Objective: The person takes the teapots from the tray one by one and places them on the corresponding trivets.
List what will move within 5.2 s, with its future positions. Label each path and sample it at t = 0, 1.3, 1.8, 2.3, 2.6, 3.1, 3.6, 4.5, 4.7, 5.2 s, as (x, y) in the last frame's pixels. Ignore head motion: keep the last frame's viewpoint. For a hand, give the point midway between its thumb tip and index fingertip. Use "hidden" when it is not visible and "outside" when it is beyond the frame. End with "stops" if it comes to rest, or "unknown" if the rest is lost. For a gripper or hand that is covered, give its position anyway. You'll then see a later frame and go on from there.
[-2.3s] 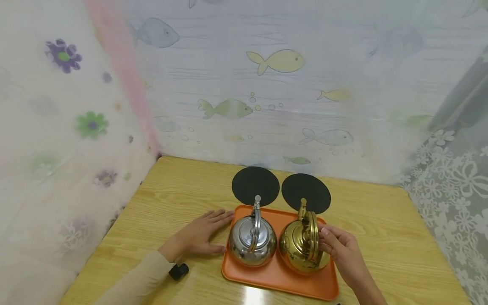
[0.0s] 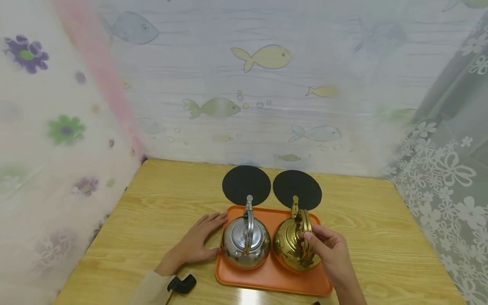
gold teapot: (297, 243) (296, 247) (296, 244) (296, 238) (295, 235) (294, 229) (293, 223) (295, 209) (296, 206) (295, 204)
right hand: (302, 229) (302, 231) (305, 227) (307, 221) (306, 218) (303, 213) (302, 205) (304, 192) (304, 190) (301, 187)

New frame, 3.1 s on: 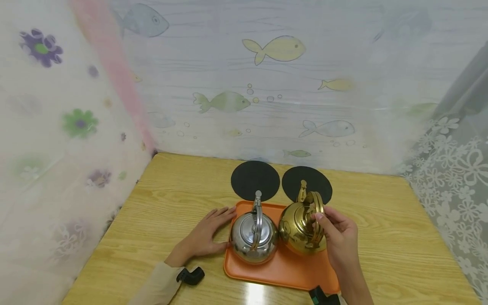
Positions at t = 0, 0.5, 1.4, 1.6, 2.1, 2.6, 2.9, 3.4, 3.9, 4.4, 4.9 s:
gold teapot: (303, 227) (303, 221) (305, 206) (306, 204) (305, 201) (304, 199) (305, 199) (304, 196) (303, 194) (304, 193) (304, 190)
right hand: (314, 211) (313, 203) (314, 189) (314, 187) (311, 184) (311, 182) (311, 180) (310, 176) (310, 173) (311, 172) (311, 169)

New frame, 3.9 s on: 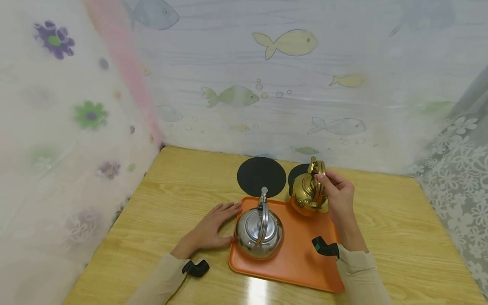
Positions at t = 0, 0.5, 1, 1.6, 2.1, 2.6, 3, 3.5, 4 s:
gold teapot: (310, 192) (310, 191) (311, 188) (311, 185) (309, 182) stops
right hand: (318, 172) (319, 170) (319, 167) (319, 163) (317, 160) stops

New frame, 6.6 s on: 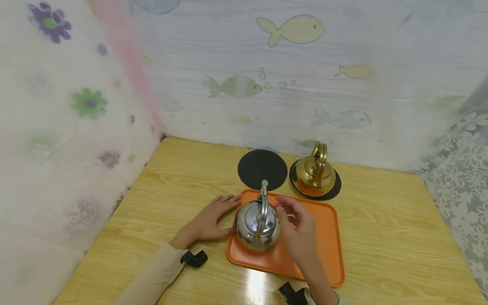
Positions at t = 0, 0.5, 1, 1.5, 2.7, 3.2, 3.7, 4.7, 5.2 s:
silver teapot: (258, 224) (258, 224) (256, 225) (257, 225) (256, 223) (256, 224) (256, 223) (260, 213) (261, 205)
right hand: (274, 204) (263, 212) (259, 210) (255, 210) (256, 209) (256, 209) (256, 208) (260, 198) (263, 190)

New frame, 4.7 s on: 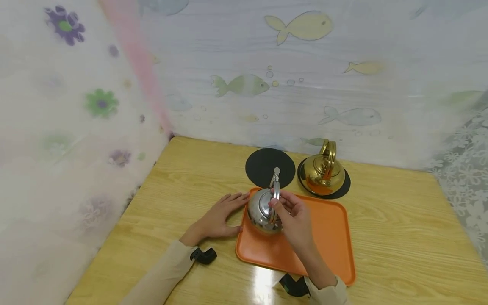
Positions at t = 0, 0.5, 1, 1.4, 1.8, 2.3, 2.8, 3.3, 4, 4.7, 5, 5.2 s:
silver teapot: (268, 211) (269, 203) (270, 197) (274, 192) (274, 189) (273, 185) (273, 182) (273, 180) (273, 174) (273, 168) stops
right hand: (269, 196) (272, 188) (273, 184) (276, 179) (276, 176) (276, 171) (274, 167) (275, 161) (275, 156) (277, 150) (277, 147) (277, 146)

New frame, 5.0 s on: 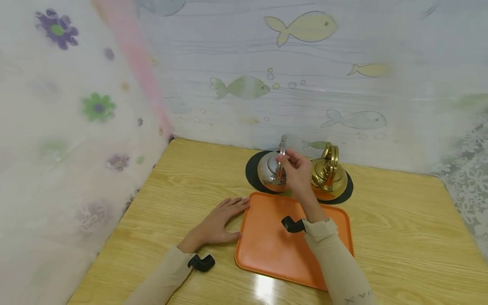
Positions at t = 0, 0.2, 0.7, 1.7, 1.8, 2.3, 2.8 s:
right hand: (278, 151) (277, 150) (274, 149) (270, 148) stops

